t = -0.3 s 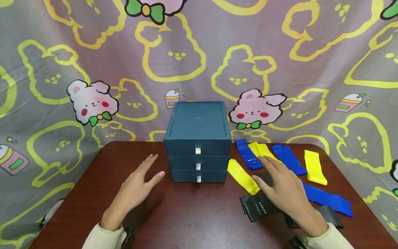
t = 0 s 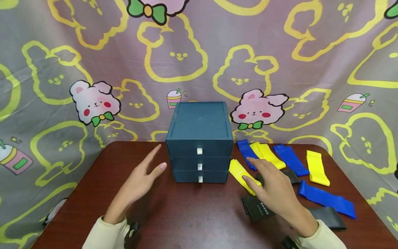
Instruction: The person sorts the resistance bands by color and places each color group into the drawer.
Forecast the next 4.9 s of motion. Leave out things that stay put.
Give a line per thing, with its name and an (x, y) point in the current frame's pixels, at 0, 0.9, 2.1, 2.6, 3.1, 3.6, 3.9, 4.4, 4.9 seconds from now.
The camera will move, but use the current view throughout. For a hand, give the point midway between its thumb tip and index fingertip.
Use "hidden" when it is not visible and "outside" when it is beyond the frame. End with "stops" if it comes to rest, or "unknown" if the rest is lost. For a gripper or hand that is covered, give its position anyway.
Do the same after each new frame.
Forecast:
teal top drawer with white handle: (200, 148) (200, 148) (199, 147) (199, 154) (197, 168) (197, 178) stops
left hand: (162, 154) (169, 125) (173, 123) stops
right hand: (245, 170) (206, 161) (195, 154) (195, 163) (193, 179) (193, 191) (193, 193) (198, 191) (223, 187)

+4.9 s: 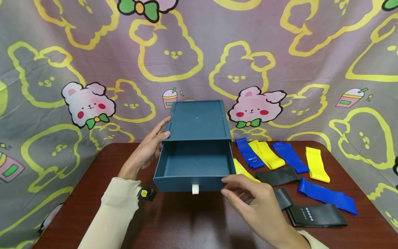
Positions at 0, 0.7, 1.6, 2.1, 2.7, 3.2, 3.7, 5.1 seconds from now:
black resistance band: (282, 199) (282, 199) (282, 199) (265, 204) (265, 205) (264, 204) (263, 204) (258, 170)
right hand: (221, 188) (267, 178) (280, 185) (279, 191) (279, 192) (278, 192) (274, 192) (276, 157)

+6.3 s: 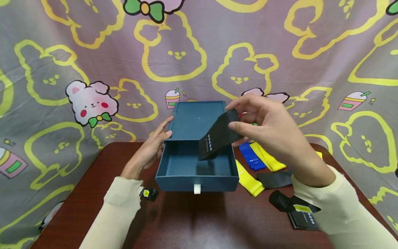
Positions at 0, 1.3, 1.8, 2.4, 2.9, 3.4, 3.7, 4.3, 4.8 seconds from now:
black resistance band: (220, 136) (187, 153) (192, 163) (197, 166) stops
right hand: (227, 119) (185, 140) (198, 148) (209, 156) (218, 151) (247, 154) (268, 158) (287, 165) (294, 168)

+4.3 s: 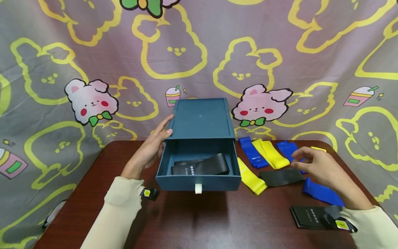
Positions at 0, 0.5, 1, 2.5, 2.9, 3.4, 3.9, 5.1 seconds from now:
black resistance band: (282, 178) (282, 178) (281, 177) (278, 177) (278, 177) (276, 173) (275, 166) (253, 130)
right hand: (291, 163) (298, 166) (298, 170) (289, 169) (288, 167) (284, 163) (282, 153) (268, 110)

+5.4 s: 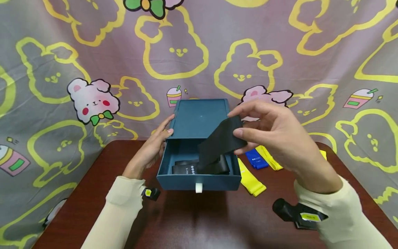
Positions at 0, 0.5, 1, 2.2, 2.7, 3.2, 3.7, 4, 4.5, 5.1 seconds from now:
black resistance band: (222, 140) (191, 150) (178, 153) (199, 165) stops
right hand: (231, 125) (194, 138) (179, 143) (215, 154) (226, 149) (245, 150) (274, 161) (295, 172) (319, 189) (337, 206)

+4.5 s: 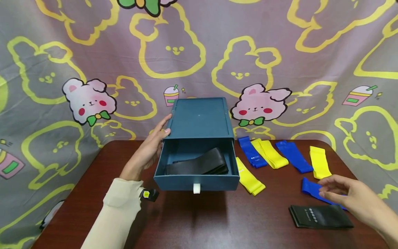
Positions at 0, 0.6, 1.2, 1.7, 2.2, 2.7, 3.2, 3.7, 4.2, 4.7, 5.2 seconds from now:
black resistance band: (321, 216) (321, 216) (321, 216) (318, 216) (313, 215) (301, 202) (284, 170) (266, 137) (222, 139) (183, 150) (183, 159)
right hand: (318, 188) (337, 205) unknown

